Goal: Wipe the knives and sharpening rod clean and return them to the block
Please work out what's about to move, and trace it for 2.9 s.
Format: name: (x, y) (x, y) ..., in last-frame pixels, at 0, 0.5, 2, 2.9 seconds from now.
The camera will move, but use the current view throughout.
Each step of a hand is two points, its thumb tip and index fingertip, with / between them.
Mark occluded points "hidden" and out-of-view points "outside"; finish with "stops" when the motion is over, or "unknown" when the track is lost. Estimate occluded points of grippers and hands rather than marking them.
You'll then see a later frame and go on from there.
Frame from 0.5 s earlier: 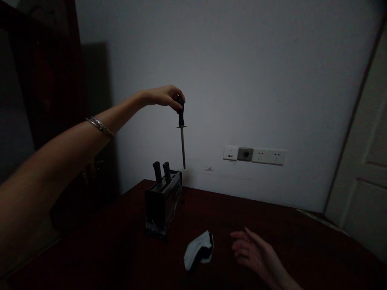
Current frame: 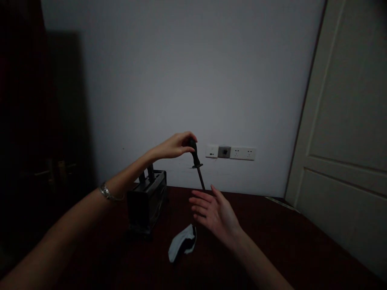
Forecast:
sharpening rod with black handle: (198, 169) (209, 193) (220, 217) (219, 226)
white and black cloth: (183, 242) (183, 242) (183, 242) (212, 228)
left hand: (194, 151)/(197, 143) (205, 194)/(211, 188) (176, 238)/(171, 239) (210, 217)/(216, 225)
right hand: (210, 187)/(194, 192) (212, 192)/(204, 197) (222, 227)/(215, 232) (221, 234)/(213, 240)

